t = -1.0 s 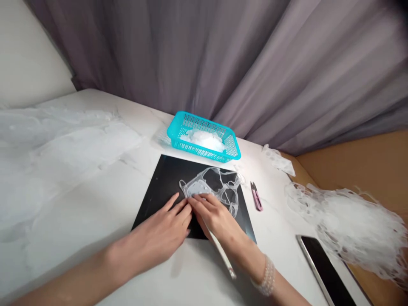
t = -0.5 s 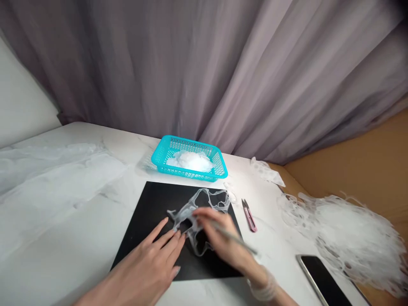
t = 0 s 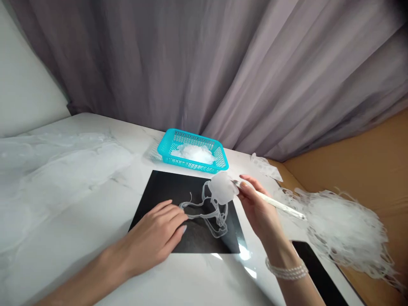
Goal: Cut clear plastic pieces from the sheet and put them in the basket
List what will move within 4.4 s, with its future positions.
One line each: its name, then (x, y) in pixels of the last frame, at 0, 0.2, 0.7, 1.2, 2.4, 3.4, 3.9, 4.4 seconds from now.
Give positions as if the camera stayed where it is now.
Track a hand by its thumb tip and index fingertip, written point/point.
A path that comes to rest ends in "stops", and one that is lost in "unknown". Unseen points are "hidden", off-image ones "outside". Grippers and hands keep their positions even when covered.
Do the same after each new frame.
white craft knife: (269, 201) (260, 201) (236, 226) (238, 238) (250, 257) (254, 250) (247, 240) (242, 264)
clear plastic sheet remnant: (207, 212) (208, 215) (215, 198) stops
clear plastic piece: (221, 187) (207, 187) (182, 214) (183, 216) (186, 220) (181, 207) (182, 213) (193, 211)
left hand: (184, 224)/(192, 224) (194, 205)/(196, 204) (192, 211)/(197, 203) (196, 218)/(197, 213) (191, 213)/(194, 209) (174, 207)/(193, 196) (176, 209)/(195, 198) (165, 194)/(189, 193)
right hand: (243, 182)/(241, 177) (226, 182)/(225, 176) (204, 206)/(210, 210) (200, 221)/(216, 218) (203, 220)/(229, 237) (217, 210)/(234, 230) (202, 214)/(223, 222) (204, 220)/(224, 237)

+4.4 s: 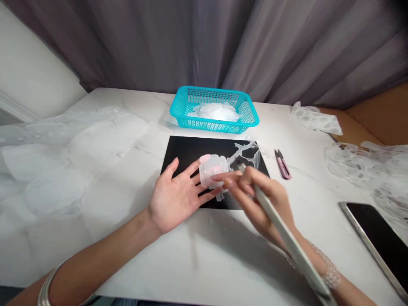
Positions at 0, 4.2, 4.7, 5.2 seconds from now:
white craft knife: (280, 227) (275, 205) (302, 185) (327, 171)
clear molded plastic sheet: hidden hidden (204, 171) (210, 209)
right hand: (228, 180)/(254, 197) (179, 216)/(189, 206) (267, 164)/(256, 163) (290, 145)/(257, 147)

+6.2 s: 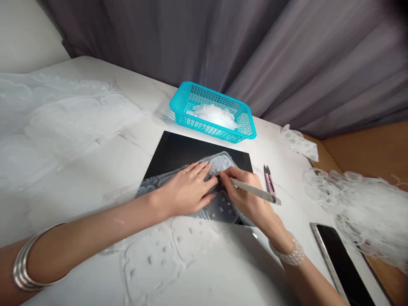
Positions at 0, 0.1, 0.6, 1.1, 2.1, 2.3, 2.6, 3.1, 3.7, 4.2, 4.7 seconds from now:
white craft knife: (252, 190) (253, 196) (234, 199) (225, 199) (322, 217) (322, 228) (340, 219) (299, 227) (296, 247) (273, 132) (302, 207)
clear molded plastic sheet: (178, 217) (178, 218) (180, 215) (188, 208) (183, 243) (183, 243) (183, 243) (183, 243) (183, 243) (183, 243) (176, 222)
clear plastic piece: (221, 163) (221, 163) (221, 163) (217, 160) (235, 176) (209, 183) (211, 181) (215, 187) (202, 199) (227, 121) hidden
left hand: (214, 193)/(214, 177) (213, 193)/(214, 177) (212, 195)/(212, 174) (207, 191)/(213, 173) (201, 164)/(224, 174) (192, 156)/(225, 173) (188, 154)/(227, 171) (193, 159)/(229, 178) (189, 165)/(218, 174) (185, 157)/(207, 164) (221, 229)/(231, 207)
right hand: (221, 172)/(225, 186) (221, 174)/(222, 185) (215, 175)/(211, 169) (222, 170)/(213, 162) (282, 182)/(257, 175) (337, 194)/(258, 182) (352, 185)/(283, 180) (244, 191)/(264, 204) (241, 201)/(262, 219) (247, 116)/(264, 126) (272, 180)/(257, 171)

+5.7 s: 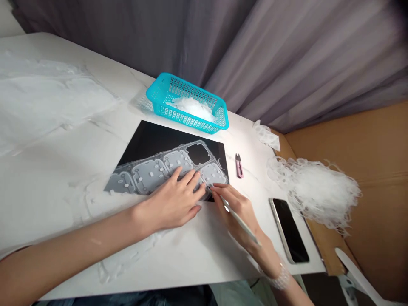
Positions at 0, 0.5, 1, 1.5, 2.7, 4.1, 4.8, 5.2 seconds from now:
white craft knife: (238, 220) (221, 220) (238, 189) (349, 207) (268, 182) (260, 118) (260, 167) (241, 148)
clear molded plastic sheet: (153, 196) (155, 191) (156, 188) (147, 200) (147, 208) (147, 201) (161, 199) (160, 194)
clear plastic piece: (212, 175) (212, 175) (212, 168) (286, 170) (193, 170) (210, 100) stops
left hand: (201, 203)/(205, 184) (200, 204)/(202, 184) (196, 203)/(205, 183) (201, 196)/(205, 183) (182, 144)/(210, 153) (201, 193)/(207, 177) (211, 128)/(225, 126) (168, 173)/(177, 167)
right hand: (215, 193)/(207, 191) (208, 190)/(202, 179) (221, 176)/(211, 170) (324, 177)/(323, 172) (232, 160)/(242, 174) (253, 98)/(244, 109) (241, 149)/(229, 145) (227, 132)/(217, 130)

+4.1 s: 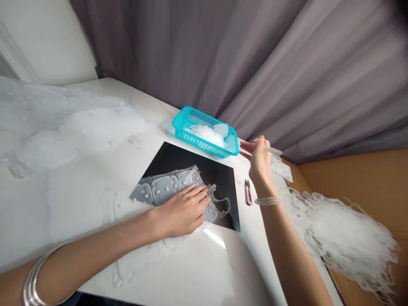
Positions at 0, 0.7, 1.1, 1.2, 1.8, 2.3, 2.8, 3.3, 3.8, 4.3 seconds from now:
white craft knife: (268, 149) (268, 194) (250, 174) (246, 177) (209, 196) (201, 210) (201, 209) (190, 218) (228, 189) (310, 219)
clear molded plastic sheet: (163, 212) (175, 212) (174, 208) (175, 208) (169, 204) (171, 204) (171, 201) (171, 203) (172, 205) (163, 215)
clear plastic piece: (189, 178) (189, 178) (189, 178) (189, 178) (189, 178) (189, 178) (189, 178) (189, 178) (199, 170) (253, 185)
left hand: (210, 213)/(217, 198) (223, 153)/(236, 152) (183, 189)/(191, 185) (177, 195)/(189, 186) (175, 195)/(187, 189) (174, 194)/(183, 184) (173, 193)/(184, 182) (171, 194)/(181, 184) (170, 193)/(185, 183) (186, 183)/(188, 186)
right hand: (261, 132)/(253, 139) (250, 175)/(239, 170) (237, 158)/(229, 156) (233, 162)/(227, 157) (191, 182)/(187, 182) (189, 190)/(183, 191) (189, 185)/(181, 183) (184, 187)/(181, 178) (216, 174)/(211, 168) (282, 189)/(284, 182)

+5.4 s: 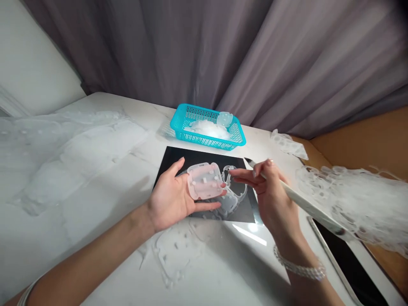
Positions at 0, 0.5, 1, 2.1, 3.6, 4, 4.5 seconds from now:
white craft knife: (298, 199) (275, 195) (266, 194) (261, 175) (241, 230) (267, 199) (320, 190)
clear molded plastic sheet: (190, 223) (190, 223) (190, 223) (193, 199) (188, 193) (185, 193) (185, 209)
clear plastic piece: (219, 192) (219, 192) (219, 192) (219, 192) (219, 192) (232, 180) (263, 170)
left hand: (184, 157)/(216, 166) (188, 160)/(219, 171) (187, 159)/(214, 167) (188, 163)/(195, 151) (200, 213)/(209, 196) (199, 212)/(209, 196) (207, 191)/(212, 193)
right hand: (267, 159)/(256, 178) (233, 174)/(248, 185) (223, 179)/(243, 186) (238, 155)/(231, 153) (216, 202)/(207, 192) (243, 180)/(234, 177) (290, 169)/(294, 160)

